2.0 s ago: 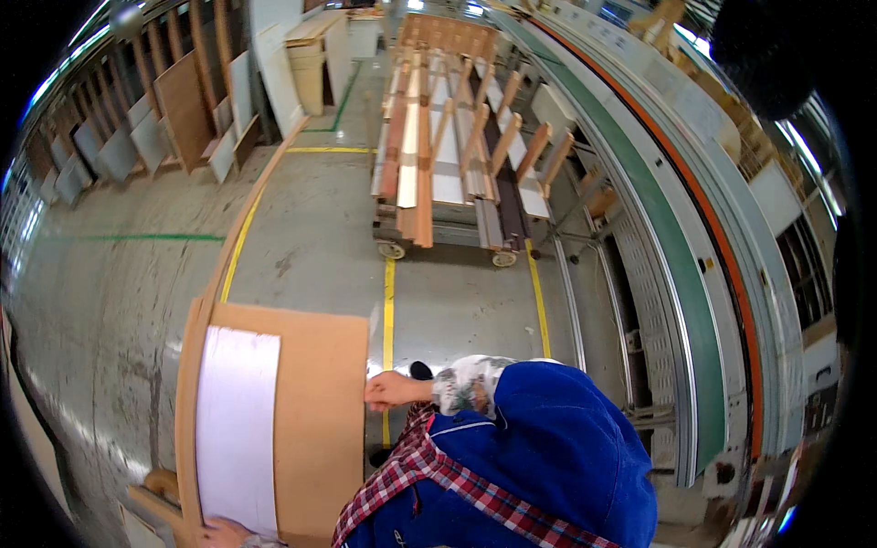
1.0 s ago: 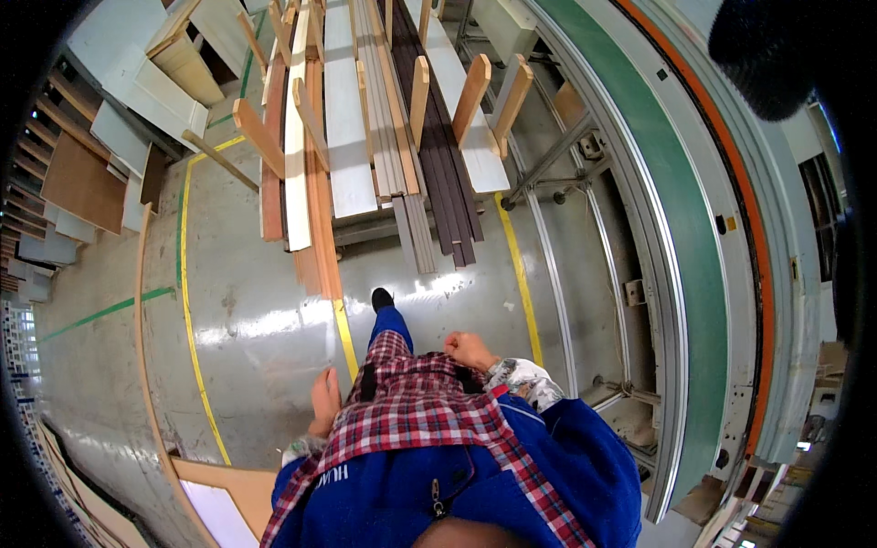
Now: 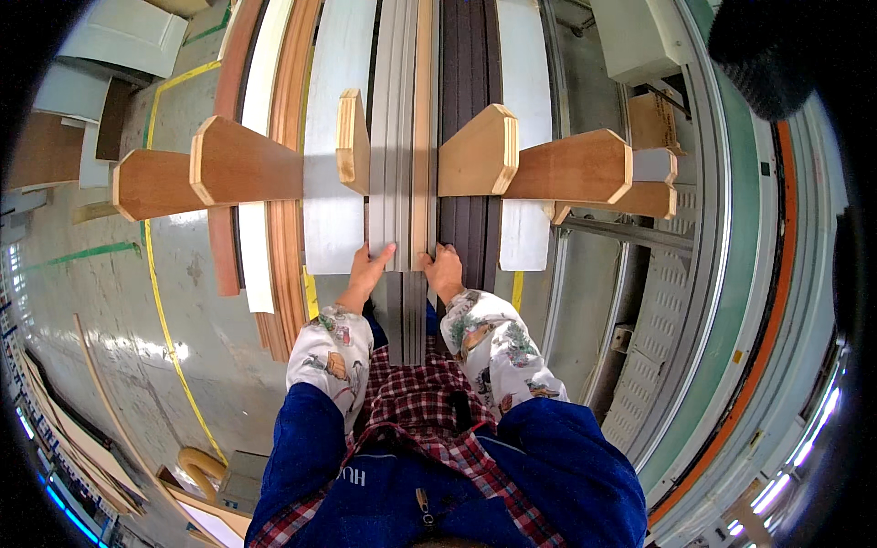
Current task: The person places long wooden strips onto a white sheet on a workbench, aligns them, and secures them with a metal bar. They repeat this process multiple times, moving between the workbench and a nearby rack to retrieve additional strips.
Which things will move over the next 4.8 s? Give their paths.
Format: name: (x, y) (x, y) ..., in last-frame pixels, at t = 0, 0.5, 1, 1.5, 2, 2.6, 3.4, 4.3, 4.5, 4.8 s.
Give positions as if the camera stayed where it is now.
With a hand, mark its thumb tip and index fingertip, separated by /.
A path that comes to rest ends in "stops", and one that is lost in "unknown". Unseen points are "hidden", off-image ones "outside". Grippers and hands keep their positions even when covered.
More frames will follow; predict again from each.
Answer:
bundle of long gray strips: (408, 110) (413, 108) (404, 104) (402, 96) (405, 88) (398, 112) outside outside outside outside
left hand: (391, 252)/(369, 243) (406, 253)/(374, 244) (401, 254)/(378, 245) (397, 252)/(379, 239) (416, 259)/(398, 242) (428, 359)/(413, 346) (432, 547)/(419, 547) outside outside outside
right hand: (421, 255)/(440, 243) (405, 271)/(423, 237) (406, 254)/(426, 234) (390, 240)/(434, 223) (389, 231)/(424, 227) (408, 338)/(432, 322) (422, 426)/(414, 420) outside (220, 543)/(217, 538) (251, 537)/(248, 532)

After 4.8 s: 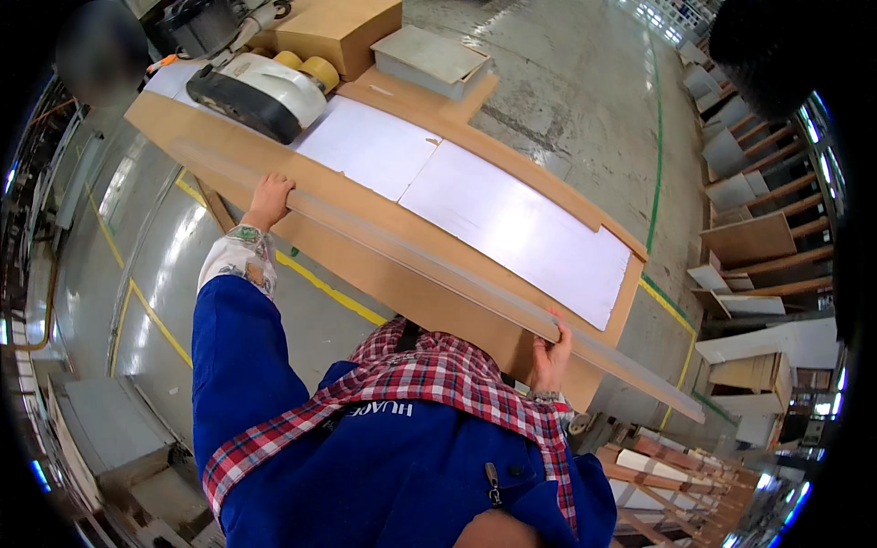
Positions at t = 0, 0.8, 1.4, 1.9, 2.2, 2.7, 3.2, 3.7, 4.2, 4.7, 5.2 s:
bundle of long gray strips: (432, 267) (444, 283) (376, 245) stops
long gray strip: hidden hidden (514, 300) (545, 288) (529, 275) (522, 267) (530, 256) (538, 236) (531, 211) (509, 193) (492, 174)
left hand: (287, 206)/(289, 190) (288, 223)/(295, 203) (307, 236)/(298, 222) (391, 243)/(381, 217) (409, 237)/(417, 210) (488, 254)/(492, 232) (504, 239)/(511, 221) (530, 221)/(536, 200) (524, 188)/(517, 167) (496, 166)/(488, 143) (482, 149)/(465, 124)
right hand: (560, 325)/(556, 314) (552, 329)/(541, 326) (592, 321)/(591, 310) (628, 306)/(621, 313) (650, 316)/(643, 321) (657, 338)/(653, 338) (672, 348)/(665, 347) (668, 334)/(666, 335) (679, 319)/(675, 313) (661, 318)/(658, 313) (643, 285)/(637, 285)

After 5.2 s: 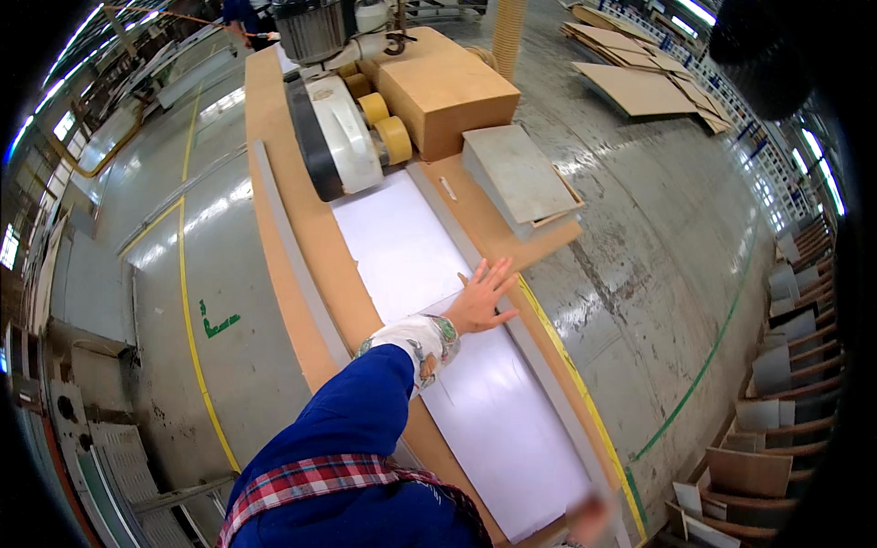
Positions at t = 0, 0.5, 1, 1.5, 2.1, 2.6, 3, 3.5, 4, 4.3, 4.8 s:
long gray strip: (518, 333) (517, 327) (505, 314) (424, 203) stops
left hand: (514, 311)/(513, 273) (517, 312)/(515, 281) (516, 312)/(515, 283) (494, 354)/(496, 324) (343, 356)/(349, 343) (278, 292)/(283, 280) (271, 165)/(277, 156) (273, 118)/(282, 115) (240, 129)/(247, 125) (242, 114)/(248, 112) (291, 90)/(295, 89)
right hand: (608, 501)/(600, 499) (593, 480)/(595, 473) (549, 446)/(553, 449) (481, 470)/(506, 457) (494, 459)/(514, 447) (483, 467)/(492, 475) (456, 443)/(485, 449) (338, 307)/(362, 294) (307, 261)/(326, 242) (297, 229)/(312, 209) (292, 229)/(309, 215)

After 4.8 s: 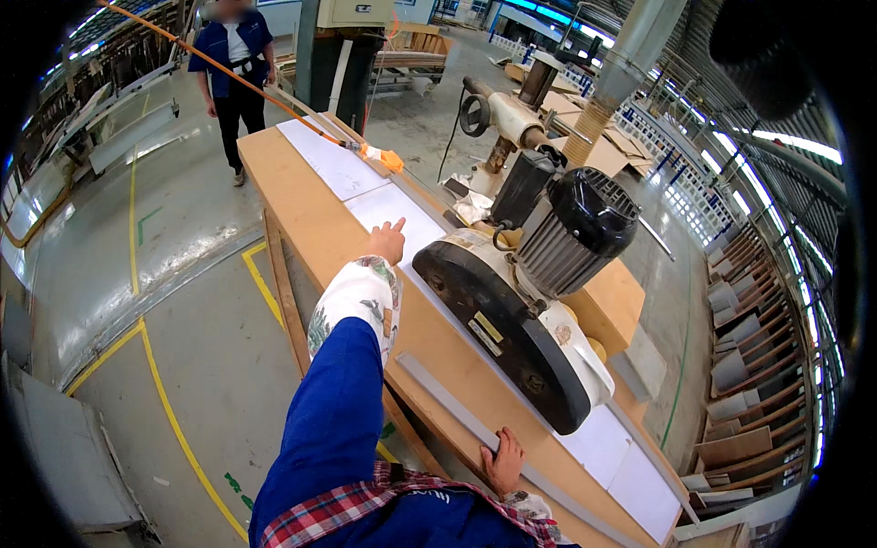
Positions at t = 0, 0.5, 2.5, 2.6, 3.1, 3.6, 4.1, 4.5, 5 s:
long gray strip: hidden hidden (570, 506) (576, 509) (604, 515) (634, 523) (632, 518) (630, 516) (623, 514)
left hand: (393, 248)/(394, 245) (406, 244)/(409, 241) (521, 489)/(528, 470) (527, 491)/(534, 472) (570, 507)/(580, 493) (596, 522)/(606, 510) (593, 512)/(602, 499) (603, 514)/(609, 502) (605, 516)/(610, 504)
right hand: (484, 452)/(501, 435) (486, 455)/(503, 439) (602, 536)/(613, 526) (605, 538)/(616, 528) (626, 535)/(634, 524) (642, 532)/(658, 519) (649, 506)/(657, 499) (635, 456)/(639, 448) (620, 444)/(625, 432)

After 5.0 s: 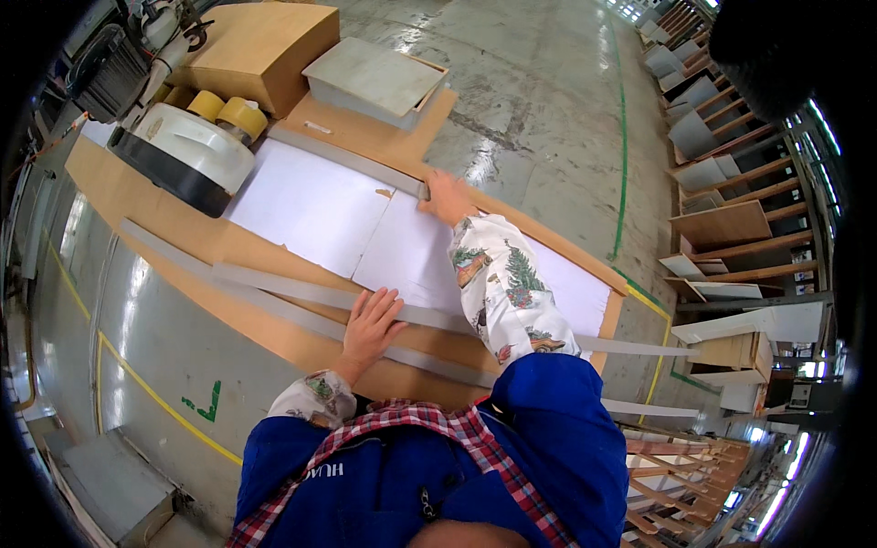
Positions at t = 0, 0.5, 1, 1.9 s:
long gray strip: (312, 147) (310, 139) (301, 133) (301, 133)
long gray strip: (445, 321) (432, 318) (442, 314) (516, 266)
left hand: (404, 323)/(401, 302) (408, 325)/(406, 303) (412, 321)/(411, 298) (483, 258)/(486, 238)
right hand: (432, 203)/(434, 184) (398, 187)/(396, 169) (462, 230)/(468, 206) (630, 345)/(630, 344)

